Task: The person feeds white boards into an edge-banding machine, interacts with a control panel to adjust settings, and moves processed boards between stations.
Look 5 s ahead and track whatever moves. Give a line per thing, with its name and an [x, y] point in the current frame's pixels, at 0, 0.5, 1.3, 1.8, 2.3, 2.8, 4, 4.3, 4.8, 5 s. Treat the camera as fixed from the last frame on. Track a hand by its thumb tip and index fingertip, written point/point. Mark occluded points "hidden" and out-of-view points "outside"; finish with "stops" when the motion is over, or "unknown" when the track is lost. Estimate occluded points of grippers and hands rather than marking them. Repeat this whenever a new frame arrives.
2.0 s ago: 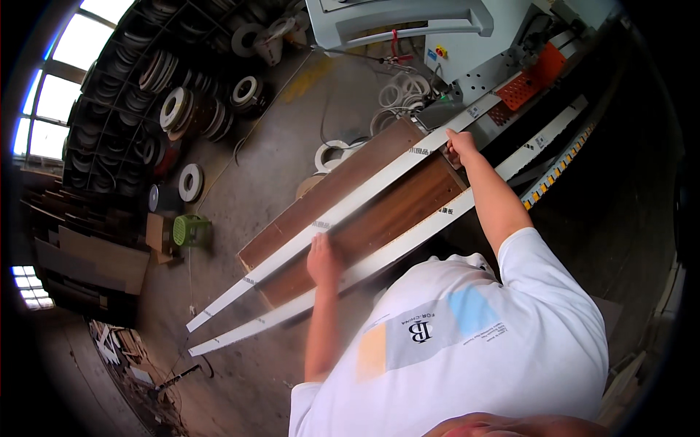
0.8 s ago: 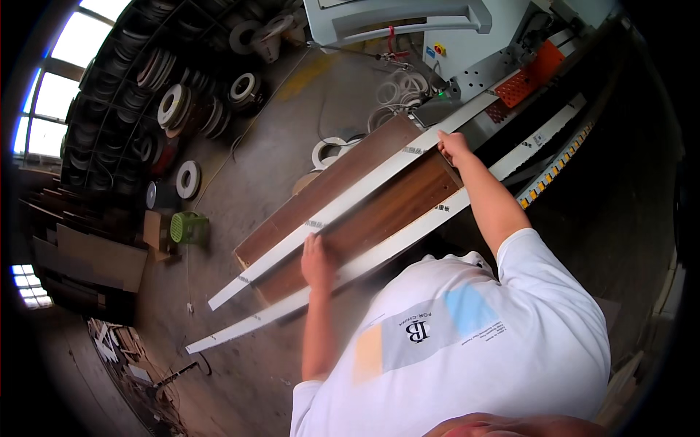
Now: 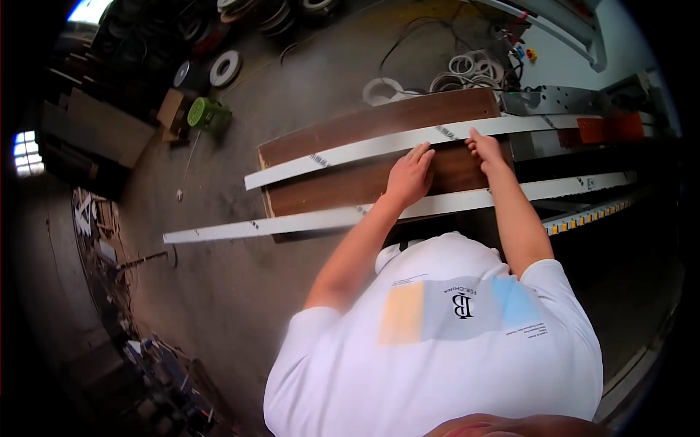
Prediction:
long narrow white board: [427, 137] [434, 135] [486, 127] [502, 124] [515, 125] [540, 124] hidden hidden hidden hidden
left hand: [429, 172]/[430, 152] [353, 180]/[346, 162] [406, 192]/[401, 174] [409, 189]/[400, 172] [409, 190]/[400, 173] [407, 188]/[399, 172] [352, 296]/[351, 290] [313, 317]/[312, 312] [252, 321]/[254, 317] [230, 302]/[232, 301]
right hand: [470, 128]/[467, 141] [515, 119]/[514, 133] [469, 129]/[466, 140] [501, 122]/[499, 135] [480, 126]/[478, 139] [519, 122]/[519, 135] [332, 182]/[334, 181] [253, 220]/[260, 221] [182, 240]/[187, 240] [168, 243]/[172, 241]

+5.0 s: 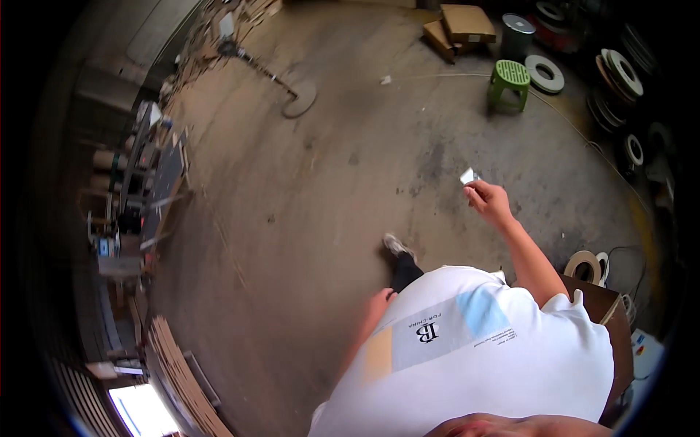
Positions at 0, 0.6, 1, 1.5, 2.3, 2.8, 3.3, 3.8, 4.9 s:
left hand: [395, 295]/[391, 290] [383, 129]/[376, 128] [426, 91]/[424, 93] [579, 53]/[578, 55] unknown
right hand: [468, 190]/[469, 193] [461, 131]/[466, 131] [470, 125]/[468, 130] [555, 154]/[550, 158] [646, 220]/[644, 218] [675, 242]/[673, 242] [671, 267]/[668, 267] unknown

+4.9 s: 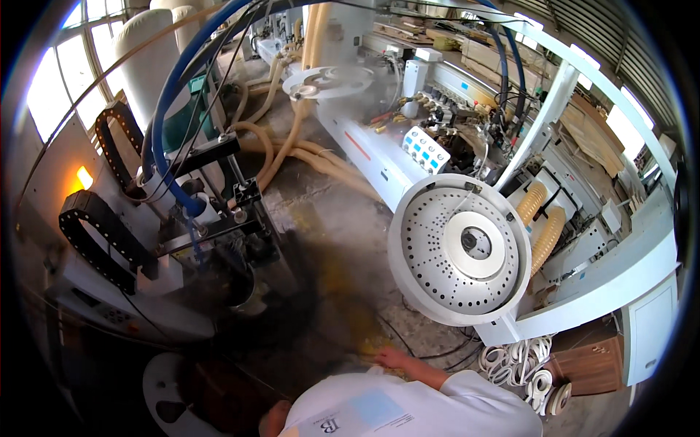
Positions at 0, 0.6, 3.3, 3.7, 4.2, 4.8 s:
left hand: [288, 403]/[288, 400] [231, 357]/[234, 358] [244, 368]/[243, 369] [340, 397]/[338, 393] [415, 393]/[411, 391] [532, 431]/[529, 429]
right hand: [374, 358]/[374, 359] [356, 351]/[358, 355] [348, 422]/[350, 419] outside outside outside

